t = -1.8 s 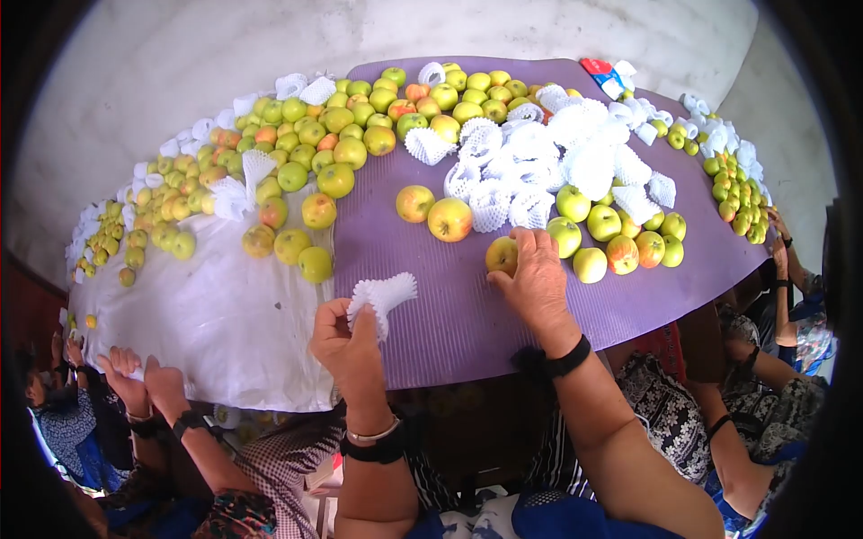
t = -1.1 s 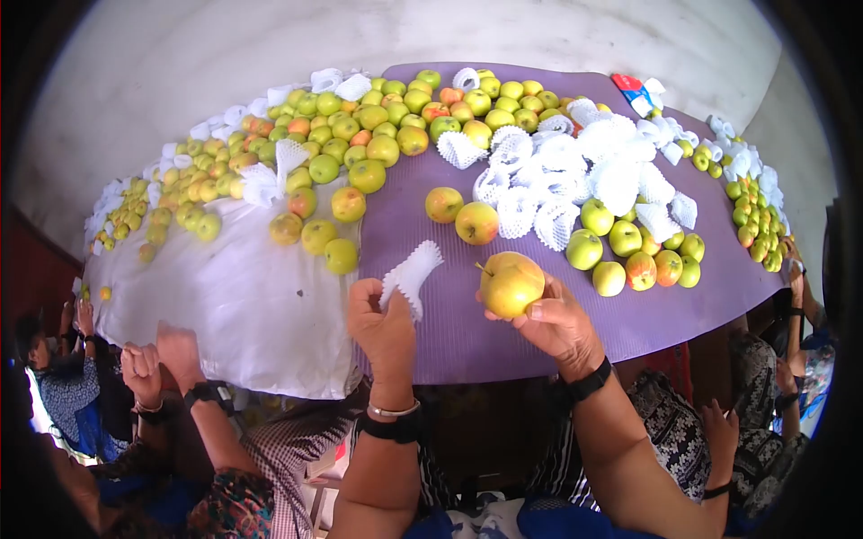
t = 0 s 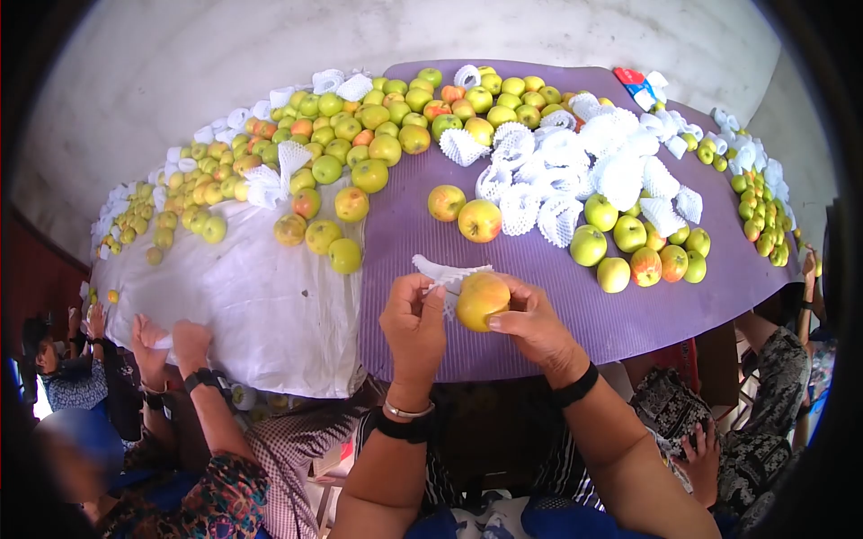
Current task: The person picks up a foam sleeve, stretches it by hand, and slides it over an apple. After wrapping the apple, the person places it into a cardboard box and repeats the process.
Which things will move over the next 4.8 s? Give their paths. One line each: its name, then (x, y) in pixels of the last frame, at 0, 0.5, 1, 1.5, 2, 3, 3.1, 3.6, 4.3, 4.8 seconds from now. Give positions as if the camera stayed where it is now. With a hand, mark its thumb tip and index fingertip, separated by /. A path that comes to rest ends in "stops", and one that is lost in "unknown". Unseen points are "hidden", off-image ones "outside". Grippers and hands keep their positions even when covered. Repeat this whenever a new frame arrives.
yellow apple with red blush: (483, 300) (488, 291) (496, 287) (472, 295) (477, 296) (461, 289) (469, 291) (471, 294) (481, 302) (475, 281)
white foam net sleeve: (445, 276) (454, 272) (476, 274) (474, 272) (480, 273) (470, 281) (477, 285) (477, 290) (483, 297) (473, 275)
left hand: (438, 287)/(434, 286) (462, 296)/(457, 294) (485, 316)/(479, 302) (471, 305)/(448, 274) (479, 306)/(455, 272) (468, 304)/(443, 267) (475, 308)/(453, 268) (462, 303)/(454, 275) (485, 308)/(469, 279) (451, 303)/(456, 269)
right hand: (491, 320)/(474, 282) (483, 315)/(486, 272) (486, 308)/(508, 259) (498, 304)/(503, 267) (516, 284)/(516, 275) (512, 283)/(523, 264) (519, 270)/(526, 259) (515, 277)/(513, 275) (510, 293)/(507, 276) (472, 333)/(467, 317)

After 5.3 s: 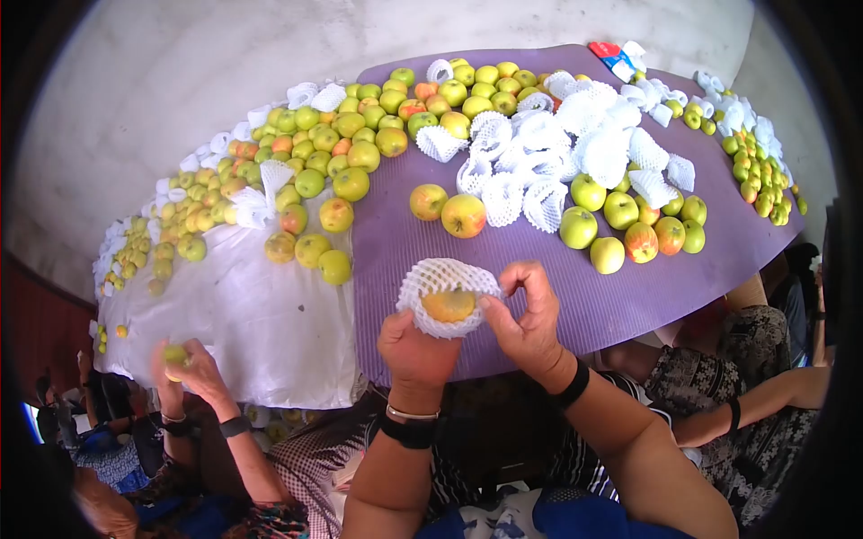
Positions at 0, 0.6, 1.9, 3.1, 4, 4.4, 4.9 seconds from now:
yellow apple with red blush: (446, 300) (470, 314) (478, 413) hidden hidden hidden hidden
white foam net sleeve: (446, 290) (472, 306) (467, 411) hidden hidden hidden hidden
left hand: (401, 313)/(432, 268) (422, 293)/(450, 276) (335, 308)/(375, 293) (330, 314)/(373, 299) (362, 310)/(390, 303) (361, 304)/(381, 305) (391, 300)/(405, 302)
right hand: (490, 301)/(498, 285) (508, 263)/(494, 270) (492, 421)/(466, 379) (504, 429)/(500, 424) (485, 444)/(482, 442) (484, 444)/(487, 440) (532, 236)/(535, 218)

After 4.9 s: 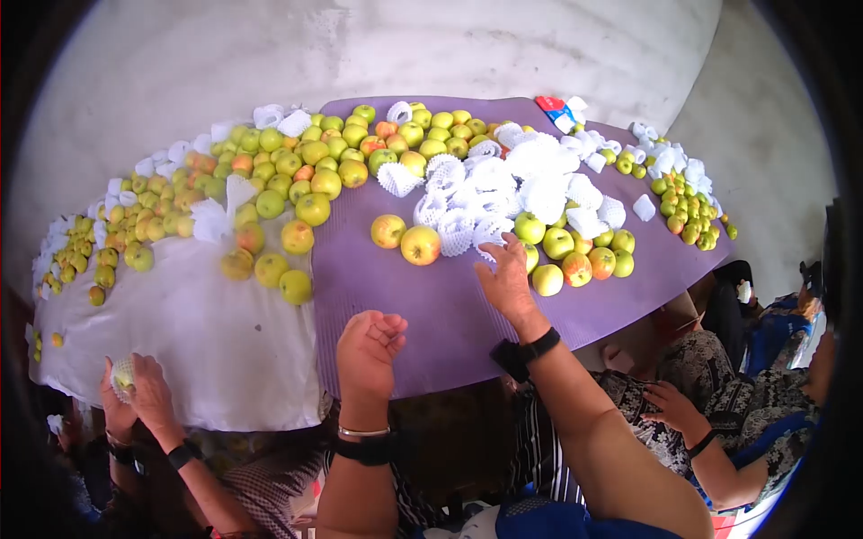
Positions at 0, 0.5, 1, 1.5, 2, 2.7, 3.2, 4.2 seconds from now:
white foam net sleeve: (491, 237) (464, 282) (427, 324) (464, 304) (416, 333) (435, 339) (416, 362) (451, 376)
white foam net sleeve: (456, 233) (467, 248) stops
left hand: (363, 315)/(375, 318) (398, 309)/(408, 305) (427, 325)/(414, 309) (446, 333)/(433, 335) (405, 307)/(417, 301) (462, 331)/(466, 316) (405, 330)/(415, 341) (384, 358)/(417, 390)
right hand: (482, 264)/(486, 248) (502, 277)/(498, 271) (446, 337)/(442, 327) (491, 302)/(502, 291) (454, 356)/(440, 342) (441, 378)/(428, 367) (417, 383)/(417, 366) (431, 376)/(444, 370)

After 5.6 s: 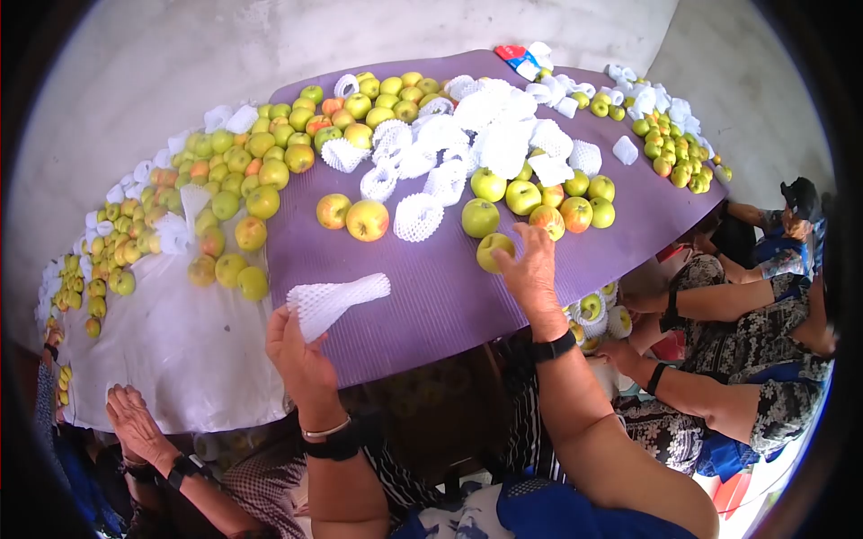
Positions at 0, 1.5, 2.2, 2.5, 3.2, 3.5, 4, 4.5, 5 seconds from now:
white foam net sleeve: (330, 302) (358, 284) (394, 283) (394, 280) (391, 283) (393, 279) (382, 287) (400, 294) (409, 296)
pale yellow-green apple: (496, 252) (411, 308) (423, 292) (418, 294) (392, 287) (393, 290) (378, 296) (393, 301) (403, 303)
left hand: (290, 311)/(298, 302) (375, 298)/(371, 296) (401, 311)/(400, 306) (401, 314)/(399, 310) (377, 299)/(363, 277) (383, 301)/(365, 274) (377, 301)/(363, 273) (373, 295)/(383, 280) (386, 301)/(382, 275)
right hand: (504, 246)/(520, 225) (427, 322)/(387, 286) (411, 309)/(424, 279) (408, 312)/(423, 269) (412, 306)/(418, 263) (421, 300)/(419, 280) (424, 297)/(429, 268) (446, 271)/(449, 263) (421, 287)/(422, 271)

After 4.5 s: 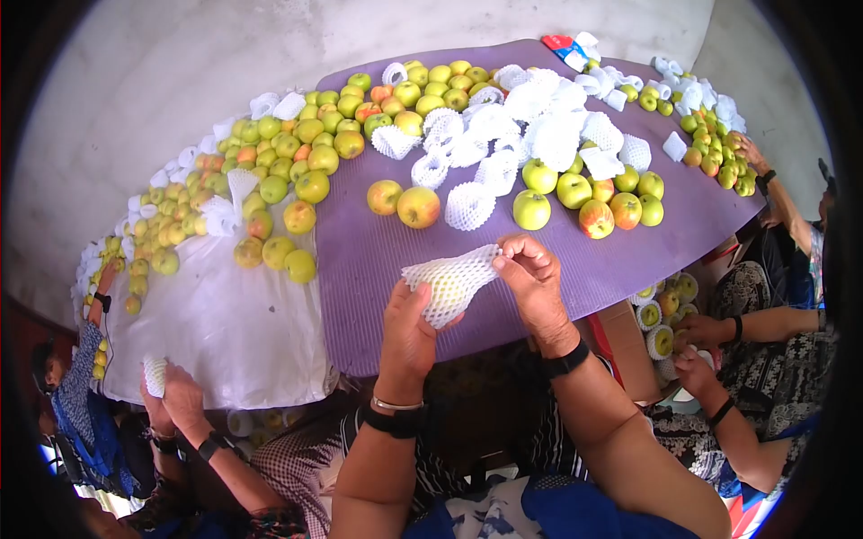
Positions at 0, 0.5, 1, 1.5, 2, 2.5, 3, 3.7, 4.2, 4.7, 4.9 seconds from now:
white foam net sleeve: (449, 283) (457, 285) (458, 286) (436, 277) (433, 274) (440, 279) (471, 299) (459, 282) (460, 290) (451, 304) (447, 304)
pale yellow-green apple: (441, 290) (450, 292) (454, 293) (437, 283) (436, 275) (444, 282) (474, 301) (460, 284) (460, 293) (449, 307) (447, 302)
left hand: (421, 283)/(432, 268) (434, 289)/(431, 263) (456, 298)/(438, 276) (417, 288)/(419, 266) (410, 302)/(425, 262) (418, 292)/(424, 255) (460, 311)/(459, 272) (423, 287)/(442, 257) (422, 288)/(450, 265) (419, 285)/(445, 271) (418, 288)/(446, 273)
right hand: (495, 262)/(499, 254) (470, 277)/(472, 260) (477, 275)/(477, 259) (450, 306)/(435, 292) (448, 315)/(437, 304) (474, 283)/(482, 258) (493, 258)/(482, 263) (492, 255)/(476, 258) (492, 256)/(470, 265) (478, 267)/(467, 280) (478, 268)/(472, 278)

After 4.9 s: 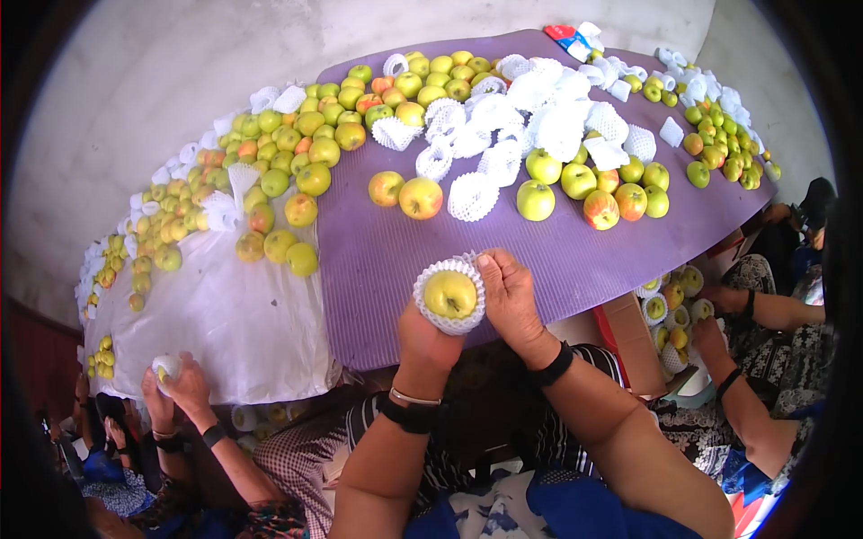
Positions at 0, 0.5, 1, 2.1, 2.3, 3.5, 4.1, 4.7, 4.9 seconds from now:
white foam net sleeve: (450, 295) (439, 272) (445, 294) (459, 412) (464, 410) hidden hidden hidden hidden
pale yellow-green apple: (450, 294) (436, 268) (448, 295) (463, 411) (465, 410) hidden hidden hidden hidden
white foam net sleeve: (473, 197) (473, 197) (473, 197) (473, 197) (473, 197) (473, 197) (473, 197) (474, 209) (444, 266)
left hand: (421, 279)/(449, 264) (415, 277)/(435, 253) (432, 289)/(431, 267) (363, 311)/(378, 297) (347, 315)/(366, 302) (381, 319)/(382, 300) (365, 295)/(375, 294) (403, 277)/(413, 279) (407, 274)/(413, 271)
right hand: (482, 259)/(475, 268) (455, 288)/(469, 245) (469, 291)/(459, 253) (459, 412)/(450, 396) (463, 413)/(459, 400) (448, 418)/(447, 411) (435, 417)/(444, 413) (480, 228)/(477, 213) (467, 273)/(444, 245)

